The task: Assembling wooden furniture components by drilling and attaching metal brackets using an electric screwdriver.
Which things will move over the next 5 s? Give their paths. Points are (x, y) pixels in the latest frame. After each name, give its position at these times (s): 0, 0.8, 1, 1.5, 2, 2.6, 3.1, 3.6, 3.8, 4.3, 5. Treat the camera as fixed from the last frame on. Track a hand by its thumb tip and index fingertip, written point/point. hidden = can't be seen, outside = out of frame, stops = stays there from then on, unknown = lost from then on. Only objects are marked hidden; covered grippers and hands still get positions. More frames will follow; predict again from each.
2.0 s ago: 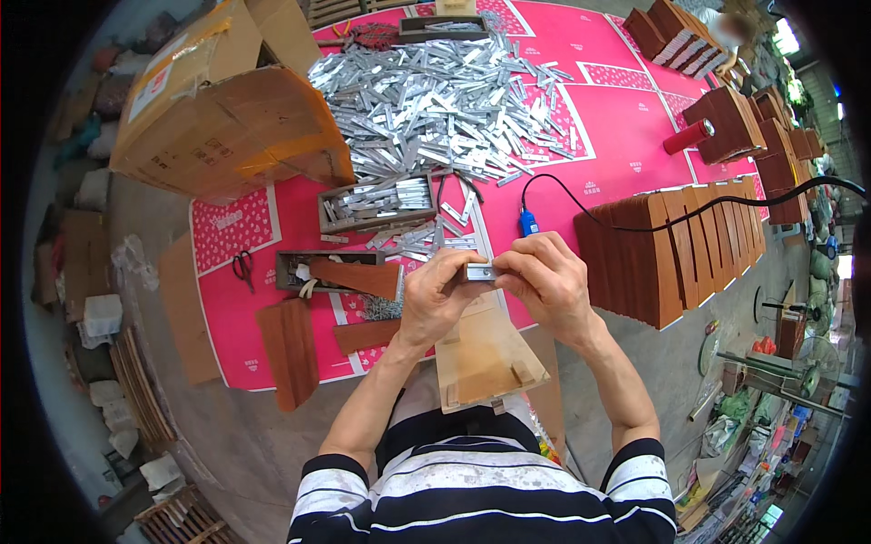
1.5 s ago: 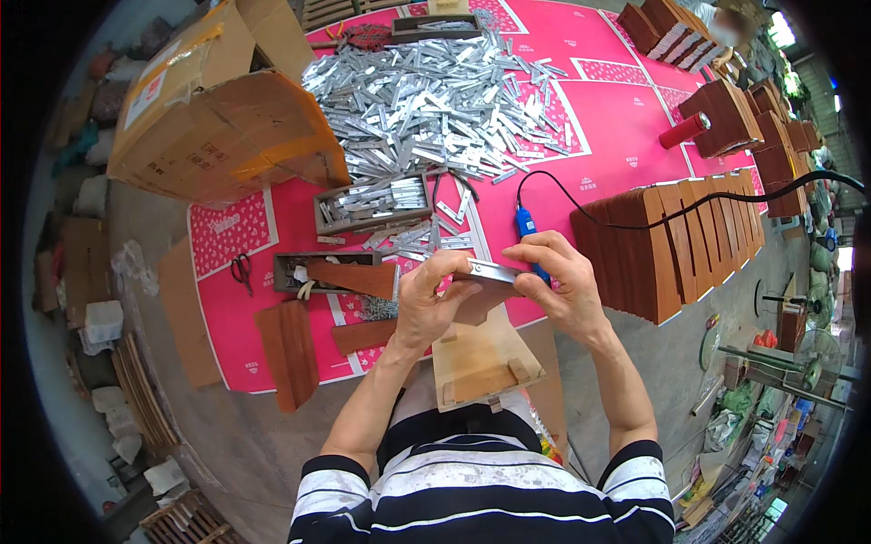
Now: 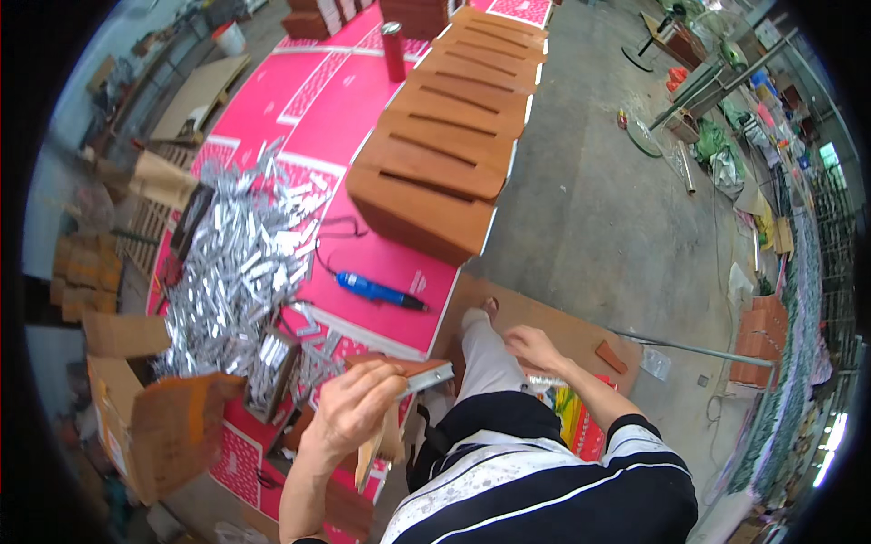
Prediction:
reddish-brown wooden piece with metal bracket: (399, 371) (554, 108) (575, 96) (628, 137) (652, 92) (645, 51) (646, 42) stops
left hand: (388, 394)/(401, 381) (551, 120)/(542, 94) (571, 105)/(567, 85) (626, 121)/(620, 111) (643, 82)/(639, 80) (631, 43)/(631, 44) (637, 37)/(636, 35) (645, 44)/(642, 39) (645, 43)/(643, 38) (647, 45)/(646, 38) (650, 36)/(637, 28)
right hand: (509, 343)/(507, 334) (590, 142)/(583, 138) (618, 173)/(612, 170) (633, 149)/(629, 142) (659, 94)/(657, 94) (652, 50)/(651, 53) (650, 42)/(647, 46) (654, 43)/(651, 45) (651, 45)/(650, 47) (653, 46)/(652, 47) (653, 41)/(642, 46)

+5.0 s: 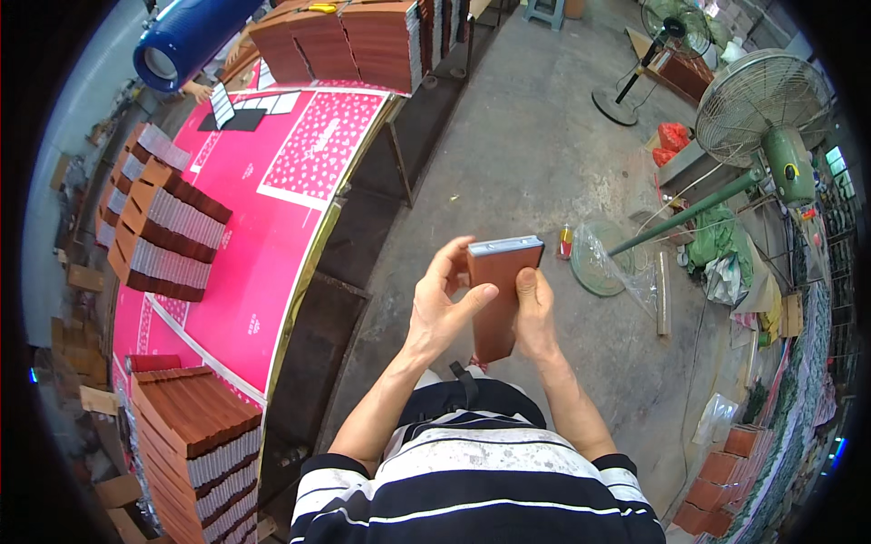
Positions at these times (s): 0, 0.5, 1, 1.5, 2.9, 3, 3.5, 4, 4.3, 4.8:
reddish-brown wooden piece with metal bracket: (499, 292) (470, 310) (469, 316) (465, 324) (366, 346) (335, 335) (294, 314) (303, 317) (313, 315) (289, 326)
left hand: (496, 288)/(469, 238) (477, 298)/(470, 270) (477, 320)/(470, 290) (471, 328)/(466, 304) (331, 340)/(341, 328) (330, 364)/(336, 356) (330, 400)/(333, 393) (317, 399)/(320, 391) (318, 392)/(321, 386) (298, 328)/(271, 332)
right hand: (530, 271)/(503, 274) (496, 278)/(496, 249) (493, 302)/(493, 285) (489, 311)/(492, 294) (363, 359)/(359, 346) (333, 351)/(328, 321) (297, 329)/(294, 308) (306, 324)/(310, 316) (319, 326)/(326, 317) (306, 341)/(290, 336)

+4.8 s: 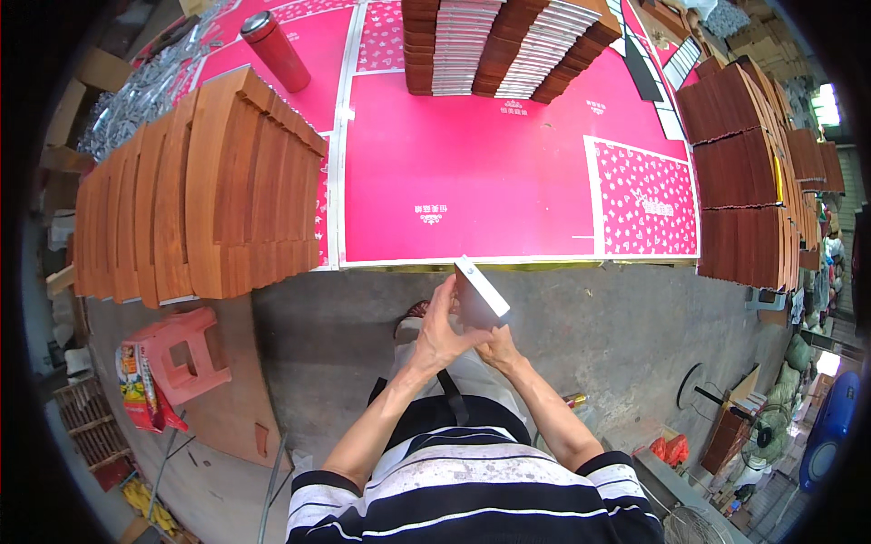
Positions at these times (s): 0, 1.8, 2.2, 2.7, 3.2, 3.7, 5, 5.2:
reddish-brown wooden piece with metal bracket: (478, 305) (439, 340) (433, 352) (452, 349) (370, 378) (239, 449) (99, 340) (87, 332)
left hand: (489, 336)/(454, 276) (454, 336)/(395, 321) (452, 340)/(394, 334) (463, 325)/(429, 324) (401, 362)/(351, 357) (246, 445)/(223, 439) (98, 343)/(94, 336) (88, 338)/(84, 332)
right hand: (466, 329)/(460, 302) (463, 348)/(458, 319) (468, 359)/(455, 352) (497, 364)/(484, 366) (400, 388)/(375, 391) (239, 443)/(224, 445) (101, 328)/(96, 330) (91, 326)/(86, 326)

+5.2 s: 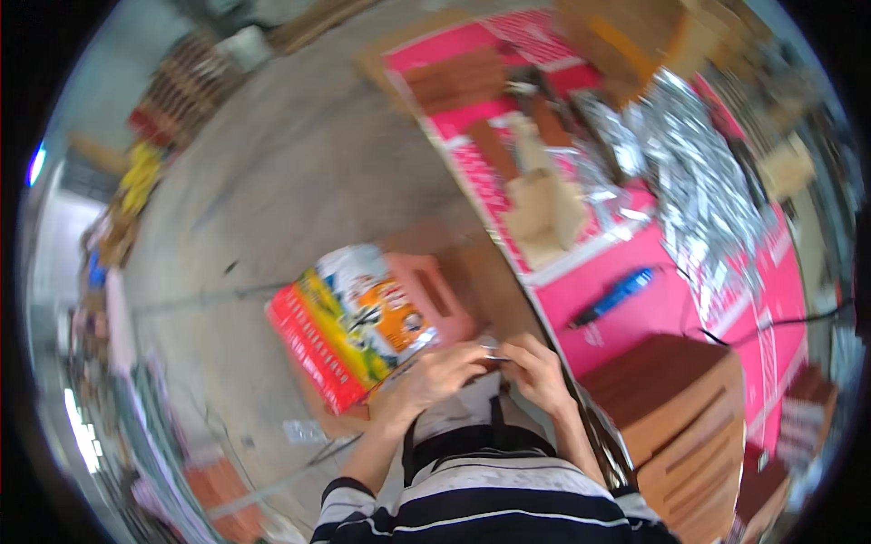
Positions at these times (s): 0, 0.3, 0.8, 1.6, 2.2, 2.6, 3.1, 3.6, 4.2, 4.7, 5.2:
reddish-brown wooden piece with metal bracket: (490, 360) (510, 318) (404, 225) (647, 138) (581, 204) (586, 203) (575, 204) (572, 208) (568, 206) (569, 205) (575, 205)
blue corded electric screwdriver: (614, 296) (614, 296) (614, 296) (614, 296) (614, 296) (614, 296) (614, 296) (614, 296) (617, 310) (663, 279) (686, 239)
left hand: (483, 373)/(488, 355) (494, 333)/(498, 311) (368, 241)/(353, 208) (629, 112)/(643, 85) (546, 183)/(559, 179) (550, 183)/(565, 176) (535, 181)/(548, 176) (547, 186)/(558, 196) (537, 187)/(543, 197) (540, 189)/(546, 199) (561, 188)/(555, 204)
right hand: (504, 365)/(499, 353) (600, 295)/(608, 281) (601, 337)/(610, 339) (636, 172)/(649, 167) (580, 247)/(588, 230) (586, 245)/(595, 224) (575, 241)/(580, 225) (574, 249)/(580, 236) (598, 301)/(620, 325) (653, 273)/(651, 275) (658, 233)/(698, 251)

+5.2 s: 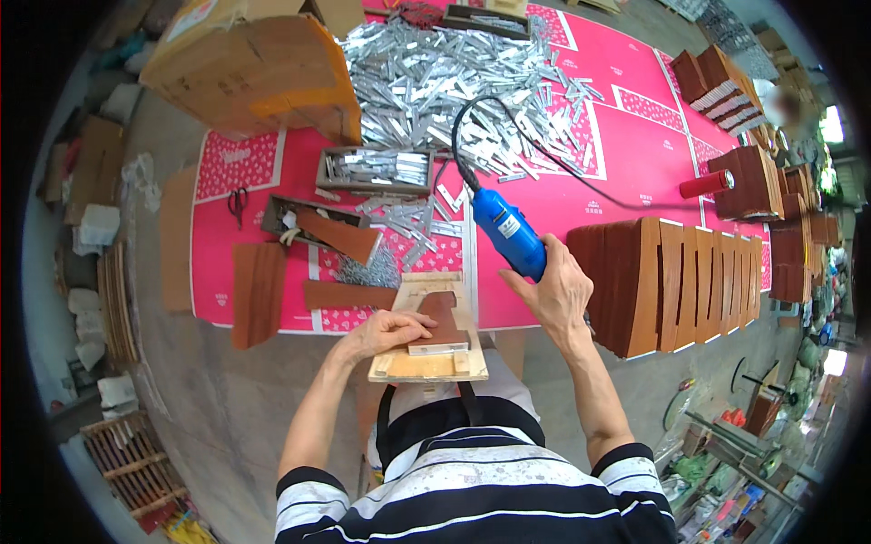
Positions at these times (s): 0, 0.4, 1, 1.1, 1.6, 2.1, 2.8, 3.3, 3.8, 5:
blue corded electric screwdriver: (528, 254) (530, 285) (590, 321) (580, 343) (457, 428) (454, 427) (448, 426) (421, 428) (418, 429) (376, 426)
right hand: (505, 273)/(543, 240) (512, 299)/(543, 263) (628, 358)/(581, 282) (636, 390)/(587, 303) (473, 506)/(522, 424) (473, 503)/(513, 419) (467, 501)/(505, 419) (451, 501)/(473, 420) (456, 502)/(466, 421) (418, 483)/(439, 430)

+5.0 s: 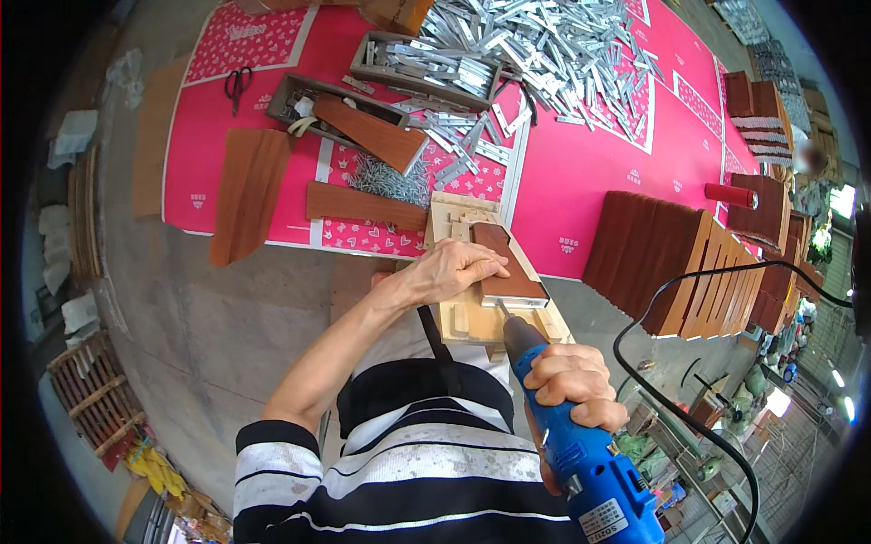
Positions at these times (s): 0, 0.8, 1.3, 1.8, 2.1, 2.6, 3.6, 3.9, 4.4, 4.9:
blue corded electric screwdriver: (577, 435) (592, 428) (685, 384) (726, 334) (683, 274) (637, 263) (746, 327) (699, 390) (632, 411) (622, 411)
left hand: (497, 269)/(502, 273) (498, 268)/(503, 272) (497, 269)/(501, 271) (494, 267)/(497, 261) (503, 242)/(509, 227) (589, 246)/(645, 220) (498, 257)/(503, 242) (473, 266)/(491, 278) stops
right hand: (539, 479)/(580, 415) (555, 485)/(594, 404) (693, 464)/(717, 359) (767, 376)/(747, 304) (653, 312)/(659, 264) (624, 273)/(651, 249) (767, 391)/(740, 293) (708, 469)/(730, 359) (609, 486)/(656, 388) (596, 484)/(649, 392)

